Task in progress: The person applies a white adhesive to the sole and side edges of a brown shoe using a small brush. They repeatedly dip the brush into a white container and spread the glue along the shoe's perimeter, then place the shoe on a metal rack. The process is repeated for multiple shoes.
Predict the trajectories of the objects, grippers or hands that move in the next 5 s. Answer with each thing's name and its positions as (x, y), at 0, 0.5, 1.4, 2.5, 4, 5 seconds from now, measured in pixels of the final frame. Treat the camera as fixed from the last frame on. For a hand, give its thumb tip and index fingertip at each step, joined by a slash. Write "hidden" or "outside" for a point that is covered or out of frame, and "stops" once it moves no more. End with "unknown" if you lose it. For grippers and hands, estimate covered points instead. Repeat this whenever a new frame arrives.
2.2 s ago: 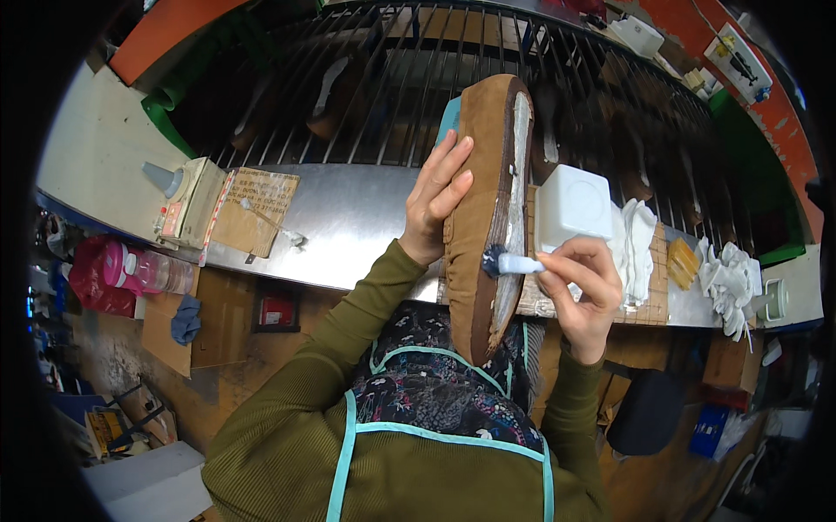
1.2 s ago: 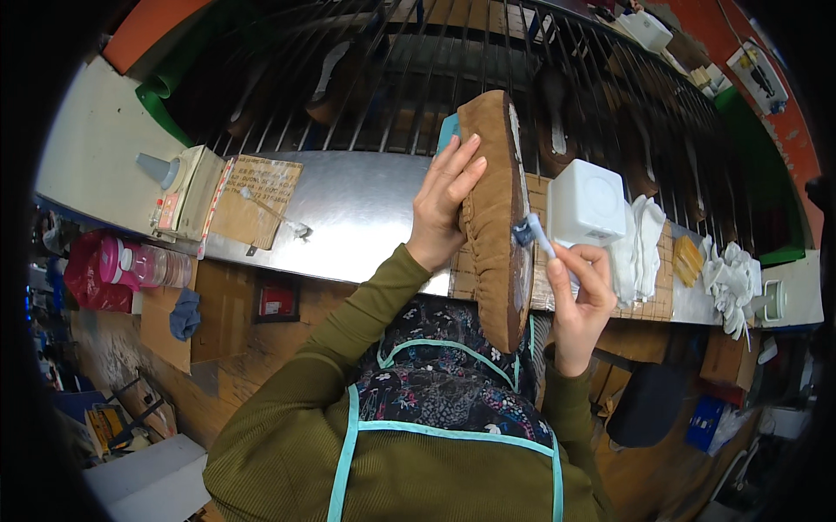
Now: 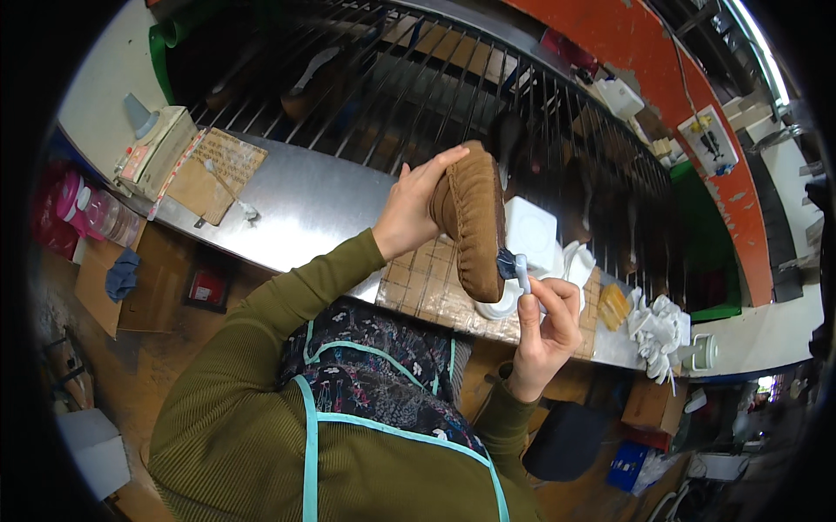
brown suede shoe on a teal last: (473, 222) (454, 188) (382, 238) (453, 256) (451, 248) (428, 233)
small white glue brush with dark bristles: (521, 273) (501, 180) (524, 321) (496, 270) (516, 226) (466, 270)
left hand: (461, 219)/(467, 153) (443, 268)/(461, 180) (295, 210)/(377, 192) (432, 232)/(455, 224) (455, 215)/(470, 208) (407, 198)/(432, 199)
right hand: (518, 294)/(529, 277) (494, 204)/(504, 180) (528, 332)/(532, 330) (503, 288)/(515, 277) (526, 241)/(534, 229) (475, 288)/(477, 278)

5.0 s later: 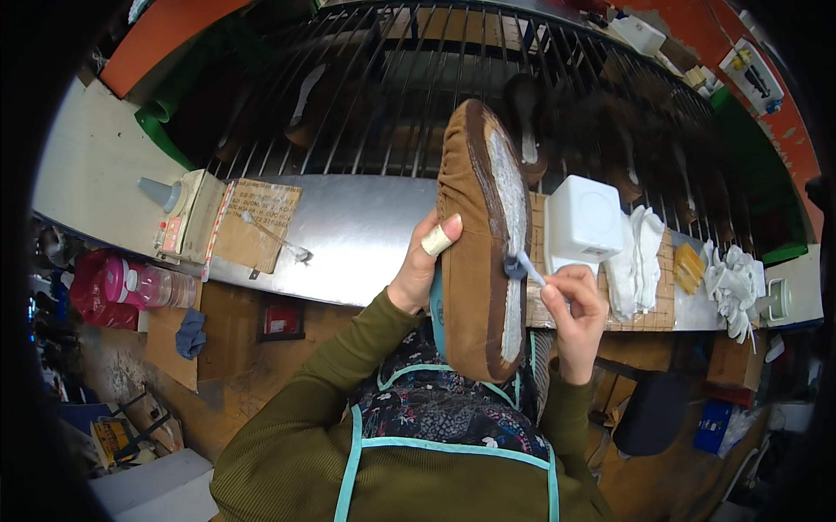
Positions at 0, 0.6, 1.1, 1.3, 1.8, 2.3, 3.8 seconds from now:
brown suede shoe on a teal last: (483, 241) (477, 236) (468, 216) (465, 215) (474, 226) (453, 260) (472, 222)
small white glue brush with dark bristles: (532, 270) (531, 241) (525, 279) (529, 293) (546, 294) (516, 271) (592, 298)
left hand: (450, 213)/(480, 200) (457, 220)/(470, 191) (444, 186)/(461, 169) (442, 174)/(460, 164) (455, 159)/(482, 166) (448, 195)/(487, 209) (430, 179)/(476, 180)
right hand: (543, 288)/(544, 276) (544, 263)/(552, 248) (535, 297)/(539, 283) (538, 310)/(543, 295) (552, 306)/(558, 293) (514, 278)/(513, 257) (605, 312)/(610, 309)

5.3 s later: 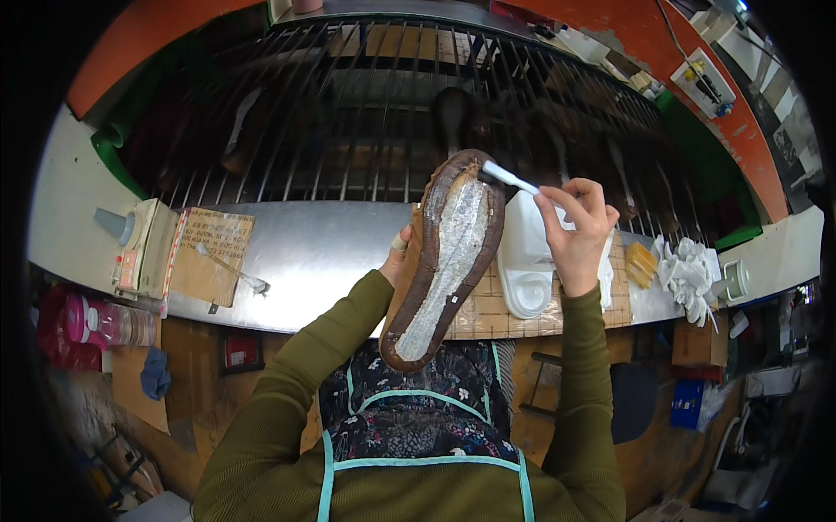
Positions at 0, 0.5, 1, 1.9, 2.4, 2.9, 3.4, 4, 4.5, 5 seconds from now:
brown suede shoe on a teal last: (444, 258) (443, 262) (440, 257) (390, 229) (346, 121) (345, 121) (316, 129) stops
brown suede shoe on a teal last: (452, 123) (452, 123) (452, 123) (452, 123) (452, 123) (452, 123) (443, 126) (480, 266) (475, 272) (400, 282)
small white glue brush with dark bristles: (512, 180) (496, 187) (472, 287) (538, 299) (550, 333) (550, 333) (550, 333) (550, 333) (534, 308) (539, 303)
left hand: (406, 223)/(453, 226) (407, 220)/(454, 227) (407, 213)/(453, 215) (362, 217)/(396, 210) (326, 140)/(340, 132) (302, 149)/(318, 145) (306, 162)/(306, 174) (353, 300)/(417, 223) (349, 381)/(319, 200) (342, 347)/(291, 227)
right hand: (538, 207)/(544, 199) (519, 210)/(527, 205) (492, 304)/(497, 293) (536, 312)/(545, 295) (425, 321)/(422, 305) (426, 293)/(428, 270) (419, 177)/(443, 138) (491, 328)/(511, 203) (533, 320)/(546, 306) (553, 312)/(556, 308)

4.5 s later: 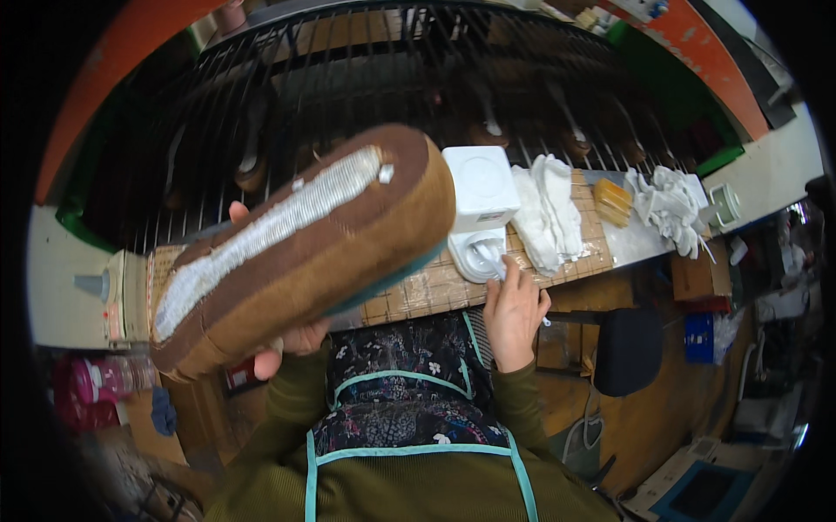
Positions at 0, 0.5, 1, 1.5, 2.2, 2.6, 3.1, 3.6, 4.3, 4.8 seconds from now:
brown suede shoe on a teal last: (303, 251) (247, 278) (336, 269) (369, 250) (360, 279) (357, 262) (339, 227) (332, 216) (328, 227) (331, 234)
small white glue brush with dark bristles: (498, 268) (504, 261) (509, 272) (444, 255) (434, 137) (438, 185) (434, 226) (435, 219) (434, 234) (443, 251)
left hand: (264, 380)/(230, 214) (267, 347)/(211, 246) (314, 274)/(275, 236) (373, 251)/(356, 236) (386, 273)/(371, 277) (378, 253)/(366, 255) (366, 218)/(349, 213) (360, 213)/(341, 214) (363, 219)/(348, 222) (356, 216)/(340, 217)
right hand: (495, 281)/(506, 264) (517, 268)/(520, 264) (520, 277)/(514, 282) (456, 275)/(456, 250) (455, 156)/(452, 133) (457, 197)/(450, 179) (450, 235)/(442, 218) (454, 235)/(449, 213) (452, 242)/(444, 222) (460, 255)/(452, 236)

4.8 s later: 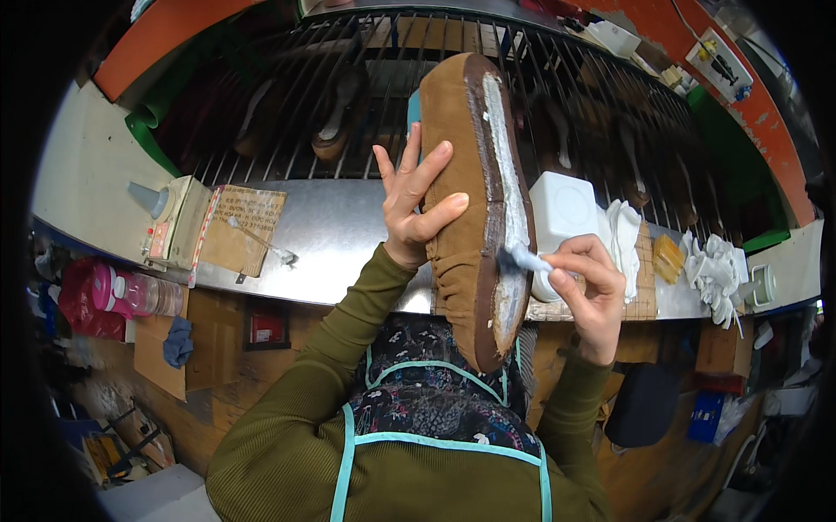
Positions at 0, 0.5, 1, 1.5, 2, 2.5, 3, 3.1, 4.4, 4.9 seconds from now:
brown suede shoe on a teal last: (477, 211) (461, 206) (460, 212) (467, 208) (485, 201) (492, 203) (484, 245) (488, 266) (405, 228) (491, 234)
small white glue brush with dark bristles: (532, 261) (526, 305) (522, 239) (529, 279) (551, 275) (546, 213) (515, 249) (507, 235) (572, 299) (543, 248)
left hand: (471, 207)/(466, 202) (462, 207)/(464, 193) (463, 215)/(470, 203) (465, 202)/(473, 172) (472, 196)/(474, 144) (484, 241)/(482, 151) (467, 340)/(509, 286) (470, 345)/(510, 291) (334, 179)/(441, 185) (478, 249)/(485, 206)
right hand: (553, 267)/(552, 248) (533, 324)/(535, 307) (538, 263)/(540, 244) (540, 290)/(542, 273) (558, 287)/(559, 269) (549, 222)/(545, 196) (531, 231)/(512, 201) (529, 225)/(511, 200) (582, 301)/(578, 311) (557, 271)/(570, 257)

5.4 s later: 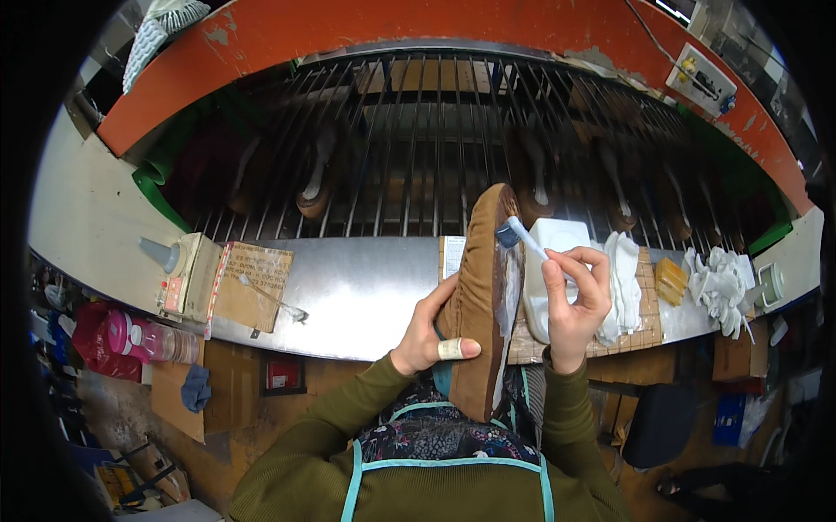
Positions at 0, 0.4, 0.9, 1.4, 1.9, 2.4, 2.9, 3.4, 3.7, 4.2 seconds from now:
brown suede shoe on a teal last: (485, 303) (485, 301) (487, 293) (481, 303) (472, 315) (454, 311) (455, 312) (452, 297) (451, 290) (456, 303)
small white glue brush with dark bristles: (526, 239) (533, 230) (526, 262) (523, 296) (517, 274) (495, 339) (491, 288) (500, 331) (513, 341) (511, 321)
left hand: (478, 351)/(475, 270) (477, 347)/(478, 266) (474, 288)/(487, 248) (460, 276)/(489, 261) (440, 284)/(480, 275) (432, 284)/(448, 268) (441, 296)/(448, 267) (436, 268)/(446, 251) (435, 243)/(453, 246) (439, 234)/(477, 253)
right hand: (546, 263)/(551, 251) (550, 244)/(555, 232) (540, 273)/(546, 260) (544, 299)/(549, 285) (538, 292)/(540, 284) (509, 357)/(512, 347) (507, 305)/(509, 293) (514, 342)/(513, 328) (525, 352)/(526, 337) (520, 328)/(518, 311)

